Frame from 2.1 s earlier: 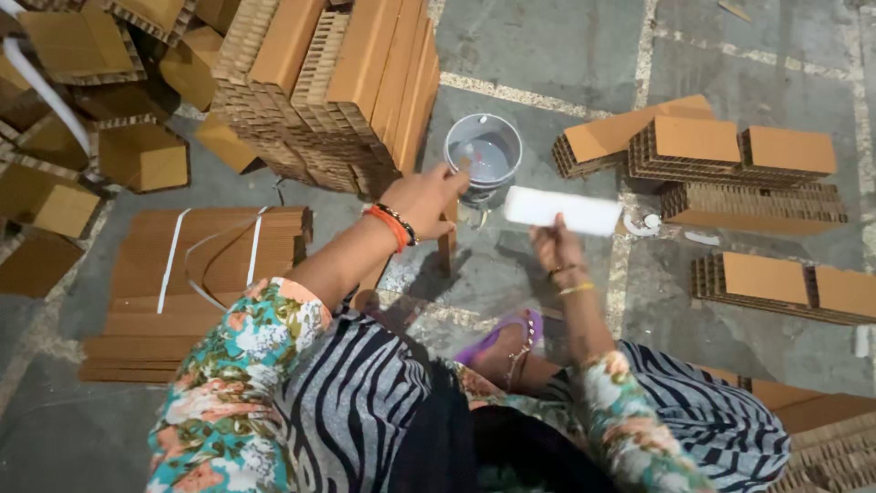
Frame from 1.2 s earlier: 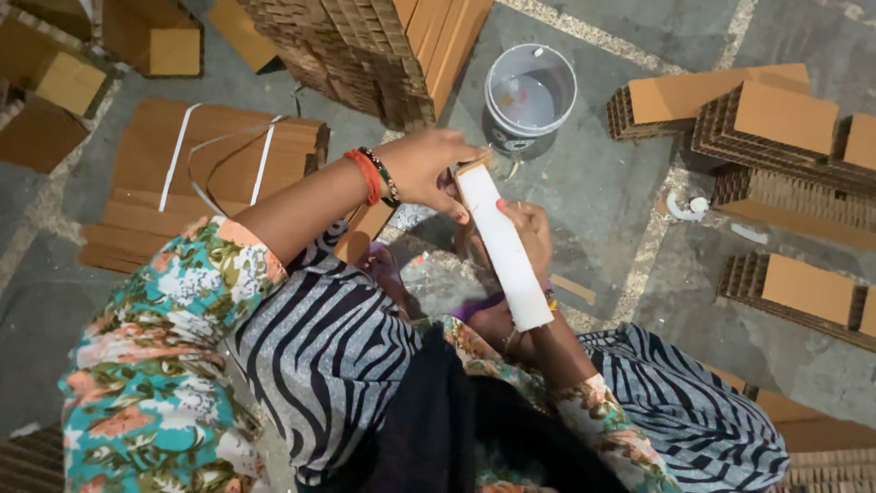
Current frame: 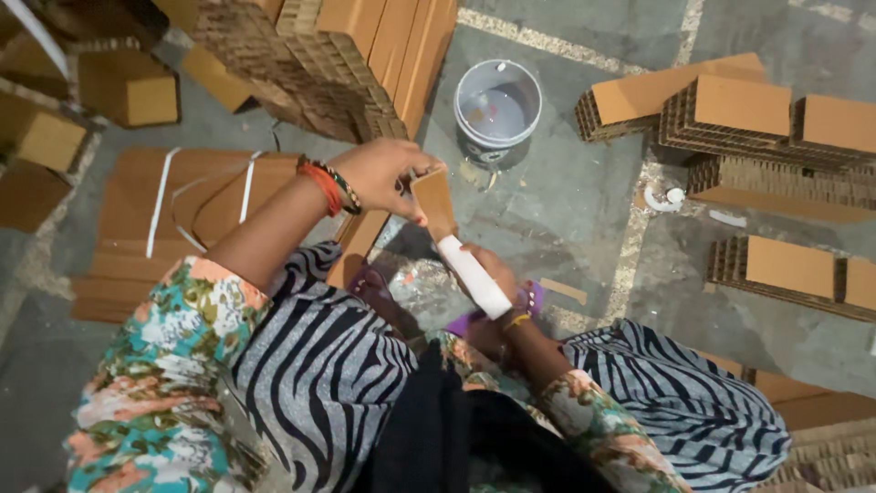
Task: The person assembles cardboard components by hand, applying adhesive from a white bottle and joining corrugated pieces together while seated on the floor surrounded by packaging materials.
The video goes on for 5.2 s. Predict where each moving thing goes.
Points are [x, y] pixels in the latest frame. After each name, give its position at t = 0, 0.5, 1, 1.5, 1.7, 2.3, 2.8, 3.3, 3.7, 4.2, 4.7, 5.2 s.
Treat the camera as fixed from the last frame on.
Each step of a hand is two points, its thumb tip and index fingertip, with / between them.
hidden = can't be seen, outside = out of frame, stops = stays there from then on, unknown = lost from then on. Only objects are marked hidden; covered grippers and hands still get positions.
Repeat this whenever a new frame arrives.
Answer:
white foam block: [474, 277] [493, 280] [501, 275] [504, 270] [493, 264] [513, 235] [553, 108] [492, 104] [510, 70] [596, 150] [515, 215] [522, 209]
brown cardboard angle strip: [437, 212] [462, 205] [465, 224] [462, 222] [456, 216] [426, 203] [412, 201] [394, 209] [400, 207] [427, 206] [444, 224] [485, 222]
left hand: [417, 223]/[441, 174] [451, 247]/[475, 191] [463, 247]/[486, 197] [455, 241]/[481, 189] [445, 233]/[465, 186] [403, 210]/[426, 112] [393, 216]/[399, 135] [379, 227]/[405, 169] [390, 234]/[412, 171] [417, 223]/[435, 162] [423, 227]/[458, 159] [460, 221]/[492, 173]
right hand: [461, 262]/[460, 255] [478, 257]/[486, 241] [504, 234]/[514, 226] [477, 239]/[507, 228] [469, 242]/[496, 227] [478, 235]/[498, 207] [533, 121]/[536, 123] [492, 128]/[510, 104] [502, 94]/[525, 71] [582, 160]/[584, 155] [500, 231]/[502, 219] [500, 226]/[504, 214]

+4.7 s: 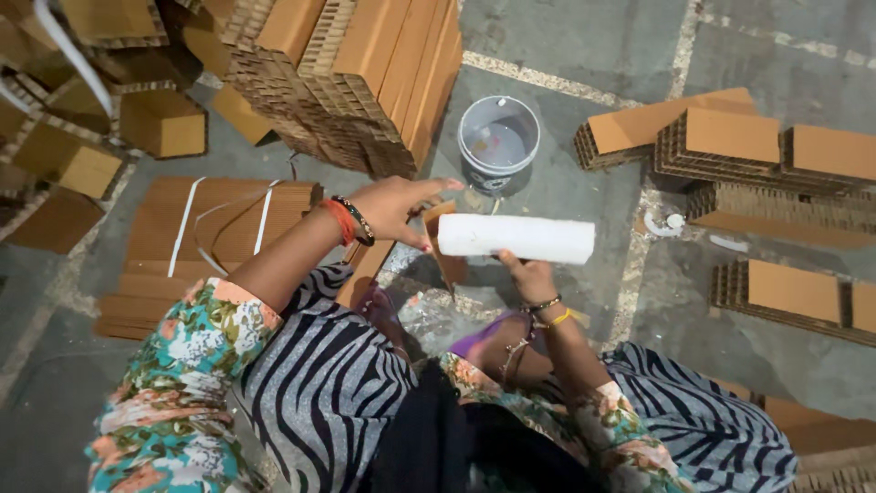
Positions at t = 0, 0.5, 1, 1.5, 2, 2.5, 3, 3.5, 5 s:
white foam block: [516, 238] [521, 232] [531, 228] [514, 251] [522, 243] [516, 279] [530, 261] [518, 258] [577, 212]
brown cardboard angle strip: [443, 246] [483, 244] [479, 253] [477, 226] [452, 235] [471, 245] [474, 250] [474, 228] [486, 251]
left hand: [424, 249]/[455, 186] [458, 243]/[488, 198] [459, 252]/[487, 206] [456, 245]/[487, 197] [431, 233]/[459, 186] [452, 248]/[480, 198] [453, 249]/[488, 199] [452, 244]/[484, 198] [481, 275]/[502, 216]
right hand: [501, 254]/[504, 242] [500, 248]/[504, 237] [504, 249]/[516, 224] [484, 267]/[497, 246] [495, 265]/[499, 254] [511, 238]/[500, 233] [488, 260]/[514, 238] [491, 276]/[503, 242] [531, 243]/[541, 232]

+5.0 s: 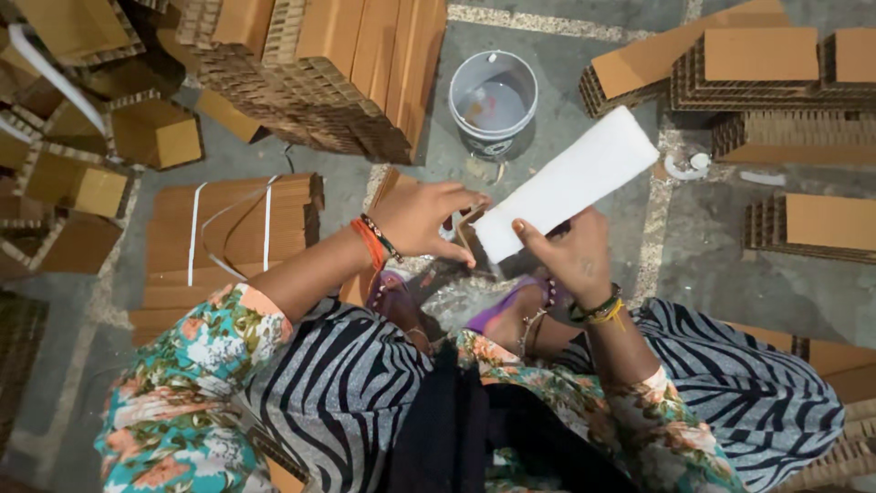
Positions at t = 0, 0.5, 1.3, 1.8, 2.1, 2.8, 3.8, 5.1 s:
white foam block: [565, 183] [509, 182] [439, 210] [483, 224] [501, 256] [460, 271] [422, 244] [440, 263]
brown cardboard angle strip: [472, 240] [439, 235] [380, 217] [393, 219] [398, 220] [390, 207] [379, 178] [343, 179]
left hand: [470, 266]/[485, 200] [453, 269]/[455, 210] [373, 249]/[374, 185] [358, 236]/[365, 176] [355, 236]/[368, 173] [376, 232]/[372, 170] [381, 156]/[391, 146] [304, 129]/[316, 137]
right hand: [518, 225]/[530, 211] [470, 228]/[492, 207] [426, 241]/[446, 218] [468, 248]/[479, 238] [472, 259]/[484, 245] [439, 240]/[447, 252] [423, 227]/[399, 208] [435, 245]/[421, 233]

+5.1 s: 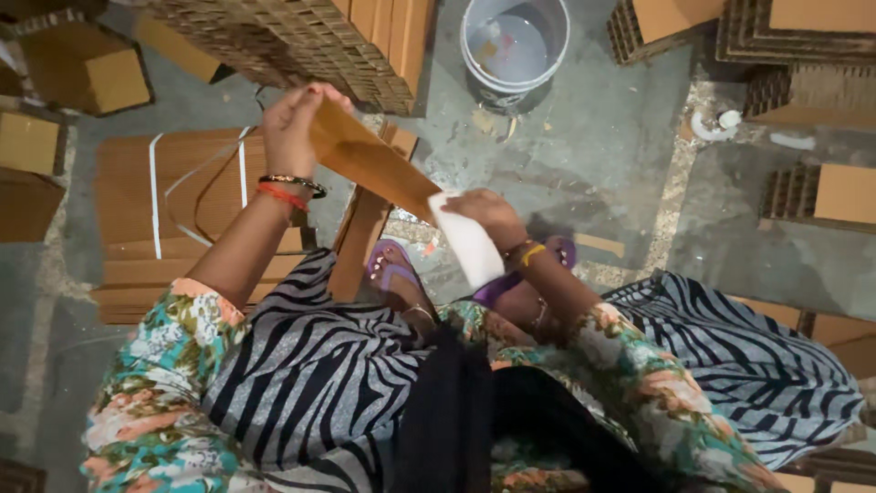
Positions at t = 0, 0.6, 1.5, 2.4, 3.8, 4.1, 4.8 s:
white foam block: [467, 241] [462, 246] [458, 190] [771, 200] [859, 240] [839, 227] [830, 215]
brown cardboard angle strip: [374, 162] [362, 162] [336, 165] [378, 192] [690, 186] stops
brown cardboard angle strip: [371, 214] [371, 214] [371, 214] [371, 214] [371, 214] [381, 219] [415, 214]
left hand: [316, 89]/[332, 99] [273, 82]/[298, 97] [238, 109]/[271, 119] [302, 137]/[307, 155] [433, 184]/[419, 161] [404, 201]/[389, 184] [431, 186]/[431, 180]
right hand: [461, 221]/[446, 208] [460, 225]/[445, 217] [428, 211]/[442, 201] [694, 219]/[703, 209] [841, 227]/[810, 208] [806, 216]/[791, 202] [799, 206]/[788, 190]

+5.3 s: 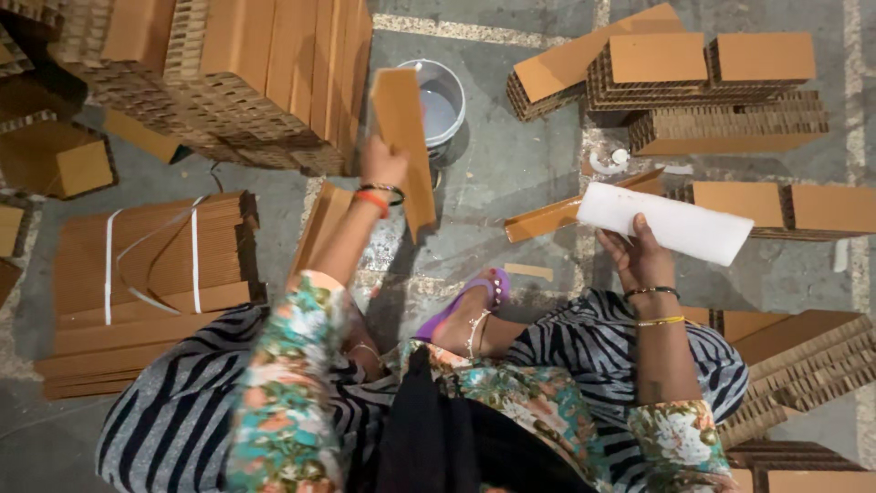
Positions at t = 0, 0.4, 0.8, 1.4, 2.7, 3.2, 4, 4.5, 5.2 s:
white foam block: [665, 223] [635, 226] [515, 176] [413, 85] [351, 239] [335, 235] [379, 255] [314, 247] [306, 256]
brown cardboard angle strip: [404, 151] [372, 191] [349, 214] [307, 229] [328, 233] [308, 216] [308, 206] [318, 215] [305, 189]
left hand: [406, 140]/[395, 117] [351, 173]/[336, 159] [319, 200]/[324, 178] [303, 191]/[318, 180] [261, 150]/[315, 161] [258, 144]/[309, 161] [253, 135]/[311, 159] [265, 133]/[331, 150] [272, 146]/[297, 151]
right hand: [639, 218]/[631, 209] [626, 229]/[612, 218] [504, 194]/[518, 184] [407, 107]/[425, 86] [333, 249]/[356, 216] [301, 212]/[302, 191] [358, 258]/[353, 233] [306, 228]/[286, 201] [304, 227]/[273, 217]

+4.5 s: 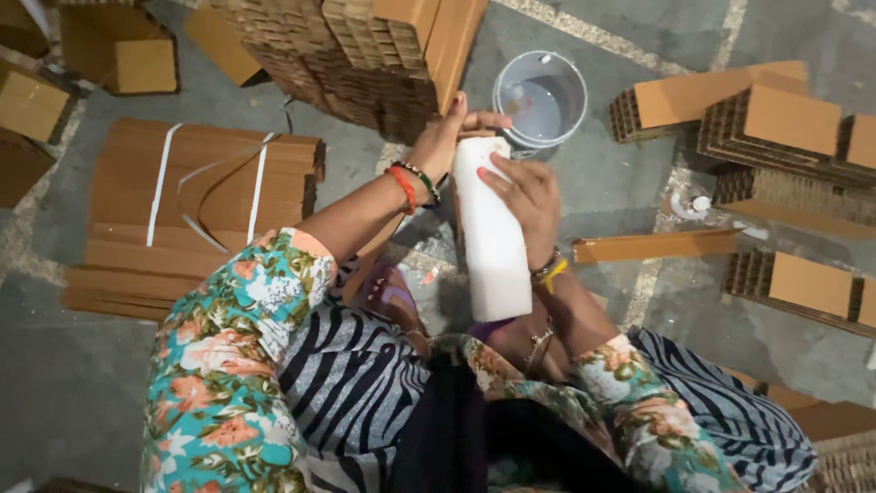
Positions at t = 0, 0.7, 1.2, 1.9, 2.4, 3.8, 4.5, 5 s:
white foam block: [493, 229] [466, 233] [485, 252] [541, 228] [550, 208] [497, 212] [582, 105] [555, 73]
brown cardboard angle strip: [463, 192] [446, 160] [440, 177] [465, 210] [467, 210] [434, 184] [453, 196] [453, 192]
left hand: [457, 96]/[500, 131] [441, 108]/[454, 120] [430, 101]/[438, 109] [471, 120]/[506, 162] [470, 126]/[502, 167] [412, 121]/[432, 150] [441, 119]/[463, 156] [455, 133]/[470, 167]
right hand: [487, 207]/[484, 175] [470, 203]/[446, 184] [484, 235]/[466, 220] [483, 218]/[503, 184] [483, 216]/[490, 187] [451, 224]/[459, 209] [552, 130]/[558, 121] [540, 103]/[560, 82]

